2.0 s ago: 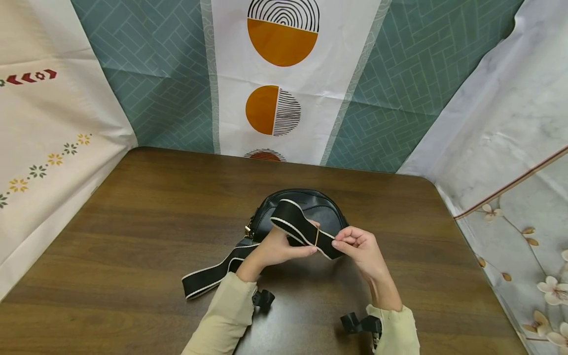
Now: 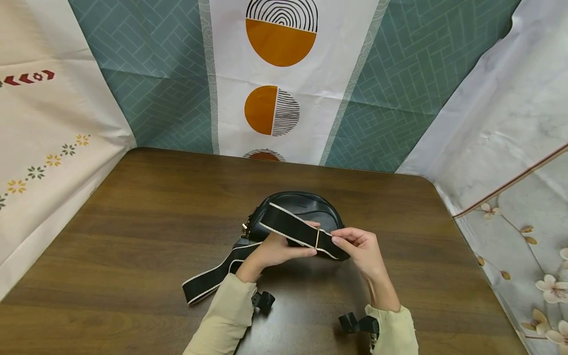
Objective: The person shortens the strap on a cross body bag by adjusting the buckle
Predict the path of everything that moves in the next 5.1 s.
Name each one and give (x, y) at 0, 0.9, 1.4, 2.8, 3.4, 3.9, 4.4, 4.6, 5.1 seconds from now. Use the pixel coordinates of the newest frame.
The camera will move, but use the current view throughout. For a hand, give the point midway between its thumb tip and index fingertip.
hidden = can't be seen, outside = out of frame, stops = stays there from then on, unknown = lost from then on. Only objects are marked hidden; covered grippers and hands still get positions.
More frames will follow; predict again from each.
right hand: (329, 239) (322, 237) (331, 239) (324, 243) (324, 254) (329, 253) (325, 252) (323, 251) (327, 248)

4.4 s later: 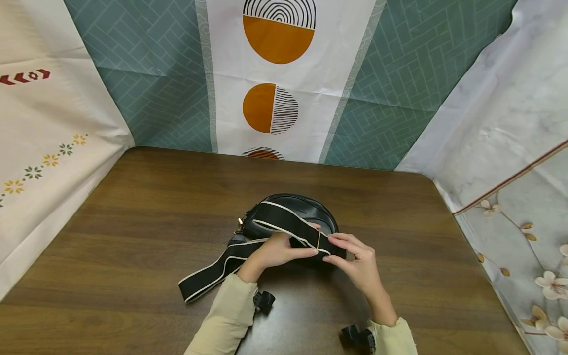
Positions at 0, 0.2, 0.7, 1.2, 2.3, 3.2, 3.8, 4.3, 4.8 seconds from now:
right hand: (324, 251) (322, 250) (327, 246) (326, 239) (332, 241) (331, 240) (322, 242) (313, 245) (314, 246)

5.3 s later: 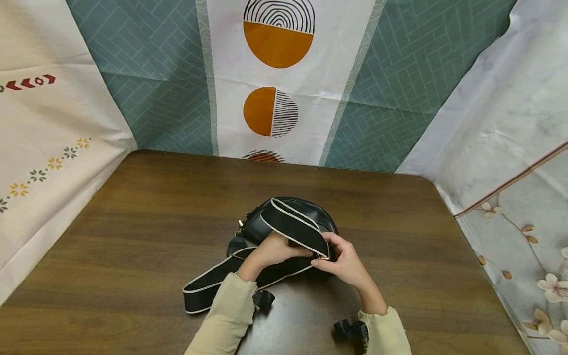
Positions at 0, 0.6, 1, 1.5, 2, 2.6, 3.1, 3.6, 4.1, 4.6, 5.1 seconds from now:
left hand: (310, 245) (299, 250) (300, 254) (295, 255) (292, 255) (288, 254) (281, 252) (276, 251) (270, 250) (265, 250) (258, 249)
right hand: (310, 251) (314, 252) (321, 251) (318, 256) (317, 259) (320, 258) (321, 258) (323, 257) (324, 256) (326, 257) (329, 257)

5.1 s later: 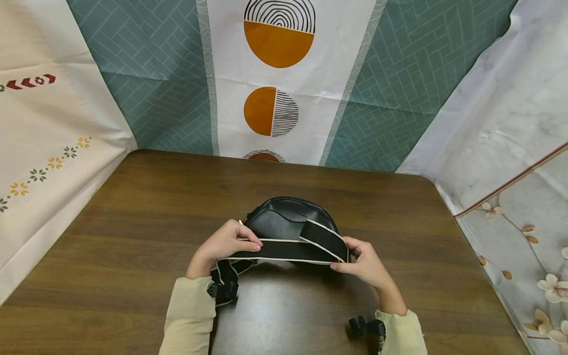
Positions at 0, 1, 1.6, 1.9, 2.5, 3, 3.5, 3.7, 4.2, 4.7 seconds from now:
left hand: (258, 249) (250, 248) (256, 243) (271, 245) (293, 246) (305, 246) (308, 248) (309, 251) (312, 253) (310, 256)

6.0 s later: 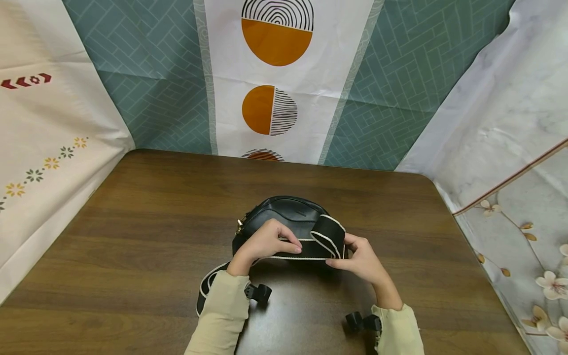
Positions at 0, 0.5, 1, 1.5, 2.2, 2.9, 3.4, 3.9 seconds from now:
left hand: (297, 250) (291, 250) (284, 249) (276, 247) (264, 244) (250, 241) (246, 241) (240, 242)
right hand: (326, 252) (328, 254) (331, 255) (330, 252) (334, 251) (335, 249) (336, 248) (340, 248)

